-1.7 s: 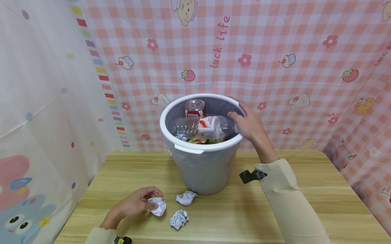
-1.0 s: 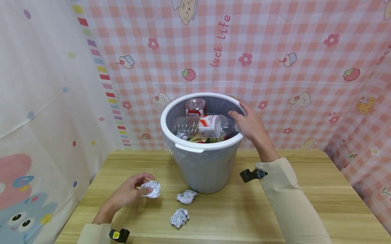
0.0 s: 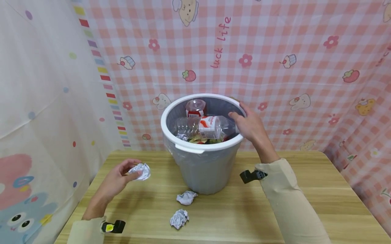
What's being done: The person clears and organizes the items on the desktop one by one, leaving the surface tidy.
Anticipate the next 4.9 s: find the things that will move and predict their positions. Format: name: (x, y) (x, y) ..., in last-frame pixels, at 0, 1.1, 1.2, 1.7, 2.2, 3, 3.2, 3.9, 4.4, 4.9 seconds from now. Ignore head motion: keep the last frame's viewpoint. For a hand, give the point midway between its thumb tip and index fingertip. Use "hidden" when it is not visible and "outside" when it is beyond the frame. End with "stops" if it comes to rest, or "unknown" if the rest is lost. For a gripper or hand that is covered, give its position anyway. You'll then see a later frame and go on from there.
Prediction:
crumpled white paper ball: (141, 171) (135, 152) (135, 149) (140, 133) (152, 124) (181, 118) (185, 120) (192, 123) (190, 138) (190, 138)
left hand: (144, 165) (137, 147) (138, 144) (142, 129) (155, 119) (181, 115) (185, 116) (191, 119) stops

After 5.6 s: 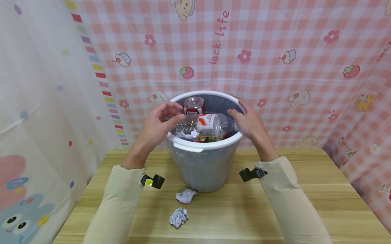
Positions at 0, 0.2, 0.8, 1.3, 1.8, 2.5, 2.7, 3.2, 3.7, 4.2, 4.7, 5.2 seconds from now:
left hand: (182, 114) (179, 113) (170, 117) (163, 127) (161, 140) (167, 163) (170, 169) (175, 179) (181, 195) (184, 208) (185, 209) (183, 212)

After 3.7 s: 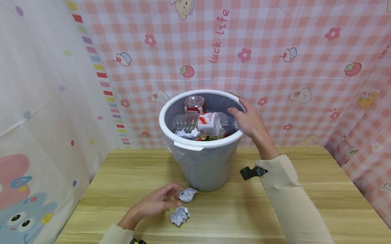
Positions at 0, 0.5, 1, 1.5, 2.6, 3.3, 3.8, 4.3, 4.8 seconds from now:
crumpled white paper ball: (180, 216) (180, 216) (181, 215) (181, 215) (181, 214) (180, 209) (176, 202) (172, 196) (166, 188)
left hand: (182, 194) (185, 207) (186, 208) (184, 210) (185, 209) (184, 204) (180, 198) (176, 192) (169, 183)

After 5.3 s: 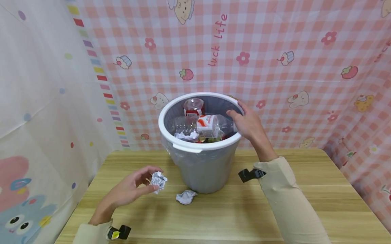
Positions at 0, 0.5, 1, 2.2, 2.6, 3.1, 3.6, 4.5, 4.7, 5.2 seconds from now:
crumpled white paper ball: (158, 182) (152, 172) (147, 164) (160, 129) (170, 121) (183, 119) (192, 119) (195, 125) (196, 125) hidden
left hand: (161, 177) (153, 169) (148, 161) (161, 128) (169, 121) (182, 117) (191, 117) (197, 122) stops

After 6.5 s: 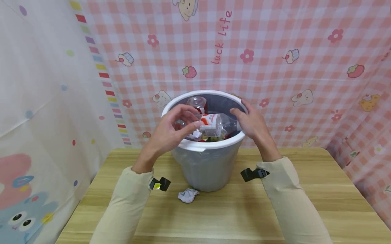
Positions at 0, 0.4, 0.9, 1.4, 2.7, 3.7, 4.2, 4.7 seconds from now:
left hand: (197, 120) (182, 117) (160, 131) (162, 149) (186, 185) (189, 189) stops

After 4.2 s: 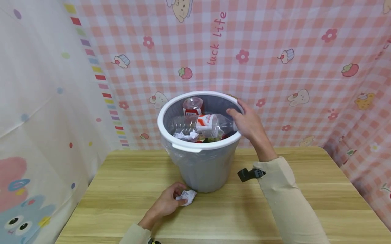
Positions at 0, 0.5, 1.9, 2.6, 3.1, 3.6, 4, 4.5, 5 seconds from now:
crumpled white paper ball: (187, 197) (186, 197) (175, 186) (167, 179) (162, 172) (155, 164) (145, 151) (145, 137) (156, 124)
left hand: (187, 192) (186, 191) (175, 180) (167, 174) (162, 168) (155, 160) (145, 147) (145, 133) (155, 122)

